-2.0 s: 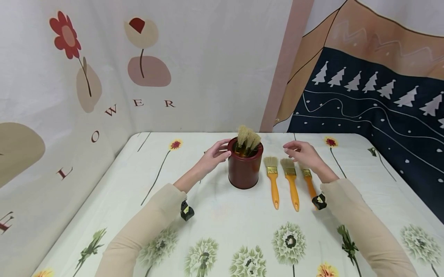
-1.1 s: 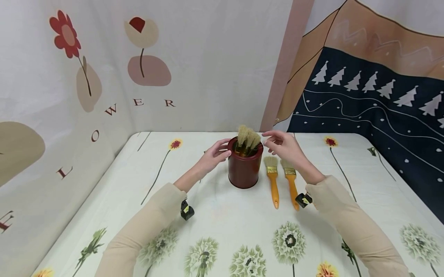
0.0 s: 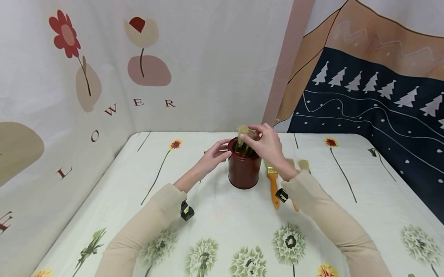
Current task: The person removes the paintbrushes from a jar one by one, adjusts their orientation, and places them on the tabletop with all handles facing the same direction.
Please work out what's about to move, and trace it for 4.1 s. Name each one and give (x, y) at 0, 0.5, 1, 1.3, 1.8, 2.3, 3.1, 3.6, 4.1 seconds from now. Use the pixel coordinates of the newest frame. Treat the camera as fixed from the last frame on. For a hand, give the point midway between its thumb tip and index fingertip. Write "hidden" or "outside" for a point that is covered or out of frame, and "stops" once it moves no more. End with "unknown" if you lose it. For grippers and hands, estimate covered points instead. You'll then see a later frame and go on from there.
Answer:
wide orange-handled paintbrush: (241, 138) (241, 140) (241, 142) (242, 141) (247, 137) (256, 133) (272, 128) (285, 124) (299, 121)
right hand: (239, 132) (238, 134) (240, 135) (244, 132) (253, 125) (268, 117) (290, 108) (305, 104) (321, 102)

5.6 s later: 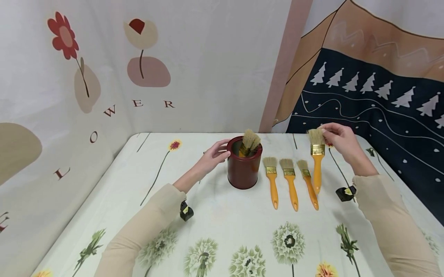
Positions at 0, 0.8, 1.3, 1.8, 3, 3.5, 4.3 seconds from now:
wide orange-handled paintbrush: (318, 156) (327, 169) (327, 174) stops
right hand: (315, 130) (320, 142) (320, 150) (318, 156) (313, 151) (298, 148) (275, 151)

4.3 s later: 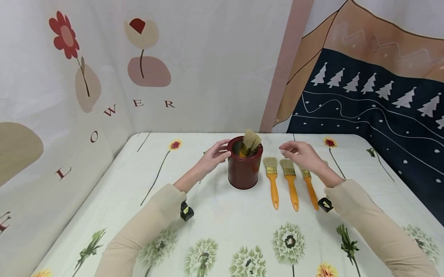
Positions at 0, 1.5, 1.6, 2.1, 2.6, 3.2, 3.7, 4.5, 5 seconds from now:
wide orange-handled paintbrush: (248, 143) (248, 143) (248, 143) (246, 143) (245, 144) (249, 143) (257, 140) (269, 131) (281, 125)
right hand: (275, 151) (249, 135) (247, 136) (245, 135) (245, 136) (252, 132) (262, 126) (285, 111) (301, 106)

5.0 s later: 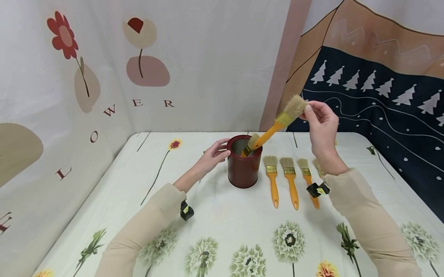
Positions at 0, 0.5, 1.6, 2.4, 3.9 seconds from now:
wide orange-handled paintbrush: (280, 124) (297, 117) (320, 133) (340, 148) (350, 172)
right hand: (300, 104) (323, 99) (335, 112) (343, 120) (340, 148)

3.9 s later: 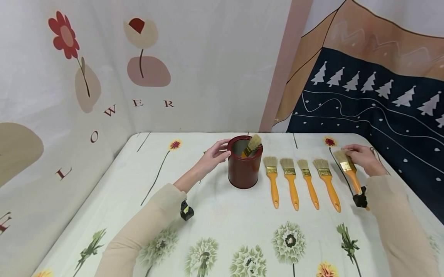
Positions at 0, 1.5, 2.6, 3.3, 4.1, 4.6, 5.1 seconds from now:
right hand: (340, 149) (337, 151) (296, 149) (278, 150) (266, 147) (257, 142) (251, 141)

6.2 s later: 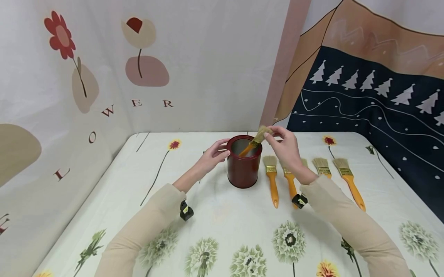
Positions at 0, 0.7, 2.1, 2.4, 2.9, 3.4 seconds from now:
narrow orange-handled paintbrush: (255, 142) (279, 127) (328, 142) (342, 148) (361, 157) (369, 168)
right hand: (260, 131) (293, 113) (337, 117) (344, 120) (356, 129) (358, 142)

